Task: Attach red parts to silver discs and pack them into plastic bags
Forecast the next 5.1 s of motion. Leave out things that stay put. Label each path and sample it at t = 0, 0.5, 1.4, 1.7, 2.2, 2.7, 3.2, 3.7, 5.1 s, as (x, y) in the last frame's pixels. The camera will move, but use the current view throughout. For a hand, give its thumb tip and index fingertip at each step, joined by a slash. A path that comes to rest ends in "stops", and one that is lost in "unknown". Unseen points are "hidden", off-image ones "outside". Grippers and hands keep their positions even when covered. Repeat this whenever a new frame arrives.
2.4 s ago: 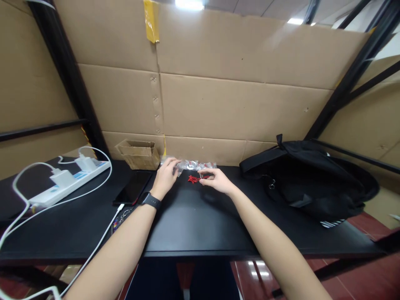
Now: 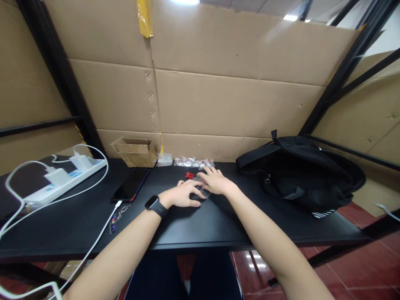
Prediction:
silver disc assembly with red parts: (204, 190) (202, 192) (201, 178) (202, 182) (201, 185) (199, 181) (200, 182) (206, 161) hidden
clear plastic bag: (202, 189) (201, 191) (200, 178) (201, 182) (200, 185) (198, 180) (199, 182) (204, 160) (197, 161)
left hand: (200, 206)/(206, 201) (194, 190)/(201, 189) (194, 179)/(194, 171) (193, 184)/(196, 180) (198, 184)/(196, 187) (194, 181)/(194, 183) (193, 178)/(192, 182) (177, 172)/(182, 171) (188, 177)/(189, 176)
right hand: (204, 187)/(197, 175) (207, 183)/(201, 174) (208, 181)/(209, 182) (208, 182)/(212, 187) (204, 185)/(201, 181) (203, 182)/(203, 183) (204, 183)/(205, 183) (209, 164)/(208, 168) (211, 178)/(209, 172)

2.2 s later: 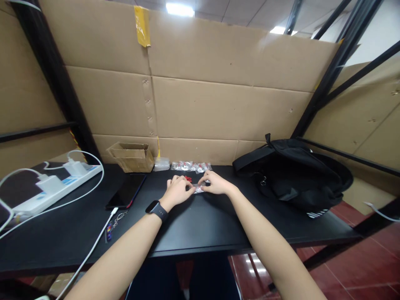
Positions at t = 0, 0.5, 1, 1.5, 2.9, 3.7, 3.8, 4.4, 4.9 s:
silver disc assembly with red parts: (199, 189) (196, 184) (198, 186) (203, 164) hidden hidden hidden hidden hidden
clear plastic bag: (198, 189) (196, 184) (197, 186) (201, 163) (195, 165) (195, 165) (195, 165) hidden hidden
silver disc: hidden hidden hidden (208, 178) (209, 175) (204, 173) (201, 173) (194, 174) (193, 172)
left hand: (196, 188)/(193, 191) (191, 184)/(191, 187) (191, 182)/(190, 186) (175, 176)/(179, 175) (186, 181)/(186, 180) (190, 177)/(190, 179) (191, 177)/(190, 179) (189, 174)/(191, 174) (189, 172)/(191, 171)
right hand: (202, 189)/(199, 185) (200, 186)/(201, 187) (202, 187)/(203, 187) (206, 167)/(205, 171) (208, 182)/(206, 175) (201, 179)/(201, 171) (199, 181)/(199, 171) (193, 181)/(193, 170) (192, 179)/(194, 170)

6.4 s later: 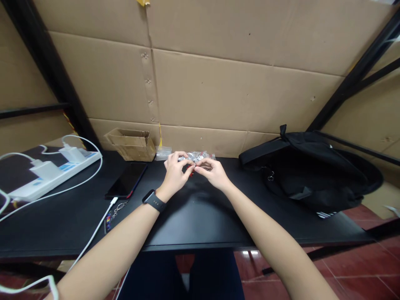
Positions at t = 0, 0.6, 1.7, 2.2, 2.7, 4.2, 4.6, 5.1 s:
silver disc: (196, 165) (198, 164) (200, 191) stops
silver disc: hidden hidden (212, 171) (212, 169) (203, 165) (197, 169) (195, 172) (201, 180)
small red part: (194, 166) (198, 164) (202, 190) stops
small red part: hidden hidden (190, 174) (190, 171) (193, 169) (196, 169) (197, 171) (203, 178)
left hand: (193, 166)/(193, 166) (196, 168)/(198, 162) (198, 177)/(201, 171) (190, 175)/(188, 176) (192, 170)/(191, 169) (194, 167)/(194, 169) (196, 174)/(197, 172) (185, 175)/(190, 172)
right hand: (196, 169)/(197, 167) (197, 167)/(199, 170) (212, 177)/(210, 169) (211, 174)/(210, 167) (203, 172)/(204, 164) (196, 168)/(195, 173) (199, 168)/(199, 172) (205, 173)/(205, 176)

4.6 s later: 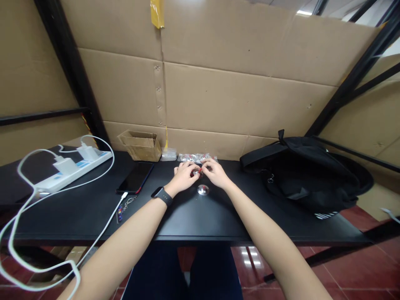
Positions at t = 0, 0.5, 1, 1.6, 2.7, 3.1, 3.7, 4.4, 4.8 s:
silver disc: (202, 190) (202, 190) (202, 190) (202, 190) (202, 190) (202, 190) (201, 187) (198, 167) (200, 170)
silver disc: (198, 172) (204, 179) (204, 179) (204, 179) (204, 179) (204, 179) (206, 179) (202, 167) (202, 170)
small red part: (204, 189) (204, 189) (204, 189) (204, 189) (204, 189) (204, 189) (201, 186) (197, 167) (200, 167)
small red part: (200, 171) (206, 178) (206, 178) (206, 178) (206, 178) (206, 178) (207, 177) (205, 168) (205, 170)
left hand: (200, 174)/(200, 172) (189, 175)/(193, 173) (192, 177)/(192, 177) (191, 171)/(191, 174) (179, 170)/(177, 169) (191, 165)/(189, 169) (202, 182)/(201, 185) (196, 167)/(197, 169) (198, 168)/(198, 170)
right hand: (202, 168)/(202, 172) (208, 173)/(207, 176) (214, 172)/(210, 169) (214, 174)/(211, 169) (208, 177)/(201, 174) (207, 178)/(202, 179) (210, 177)/(207, 178) (202, 168)/(203, 168) (201, 168)/(200, 163)

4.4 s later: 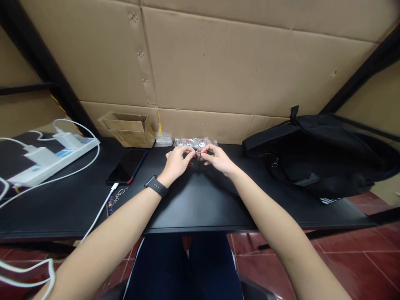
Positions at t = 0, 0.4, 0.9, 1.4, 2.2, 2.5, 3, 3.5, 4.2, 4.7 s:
silver disc: (196, 153) (198, 156) (205, 151) (207, 151) (219, 154) (217, 166) (214, 170) (211, 170) (209, 168) (206, 160)
silver disc: (201, 153) (201, 156) (207, 151) (209, 151) (221, 154) (219, 166) (216, 169) (212, 170) (210, 168) (207, 160)
small red part: (204, 153) (204, 156) (211, 151) (213, 152) (222, 154) (220, 169) (216, 169) hidden hidden hidden
clear plastic bag: hidden hidden (164, 139) (164, 138) (206, 165) (208, 165) (206, 165) (207, 167) (209, 166) (206, 160)
left hand: (194, 153)/(195, 155) (196, 154)/(196, 156) (182, 155)/(176, 154) (169, 150)/(167, 142) (205, 183)/(207, 180) (205, 185)/(214, 181) (202, 181)/(214, 180) (200, 181)/(214, 181) (203, 168)/(202, 167) (198, 160)/(197, 166)
right hand: (200, 154)/(202, 154) (200, 154)/(198, 148) (203, 157)/(202, 145) (205, 158)/(204, 146) (215, 164)/(214, 153) (221, 181)/(223, 173) (220, 179)/(217, 172) (210, 170)/(209, 160) (216, 172)/(212, 164) (215, 163)/(216, 165)

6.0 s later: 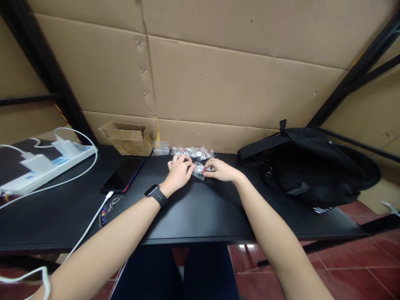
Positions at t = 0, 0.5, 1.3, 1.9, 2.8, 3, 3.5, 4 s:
silver disc: (199, 171) (196, 160) hidden hidden hidden hidden hidden hidden
silver disc: (201, 171) (198, 160) hidden hidden hidden hidden hidden hidden
clear plastic bag: (199, 171) (194, 158) (196, 151) (204, 152) stops
silver disc: hidden hidden hidden (210, 167) (210, 167) (209, 166) (197, 165) (197, 164)
small red part: hidden hidden (184, 173) (184, 173) (194, 169) (194, 169) (194, 164) (194, 163)
left hand: (195, 166)/(194, 170) (189, 157)/(190, 161) (187, 177)/(189, 174) (184, 173)/(184, 172) (193, 171)/(193, 169) (195, 171)/(195, 170) (195, 166)/(196, 167) (197, 163)/(198, 167)
right hand: (204, 175)/(204, 172) (201, 162)/(202, 164) (197, 151)/(200, 149) (210, 172)/(209, 164) (211, 171)/(211, 166) (209, 169)/(210, 164) (198, 172)/(199, 161) (197, 171)/(199, 162)

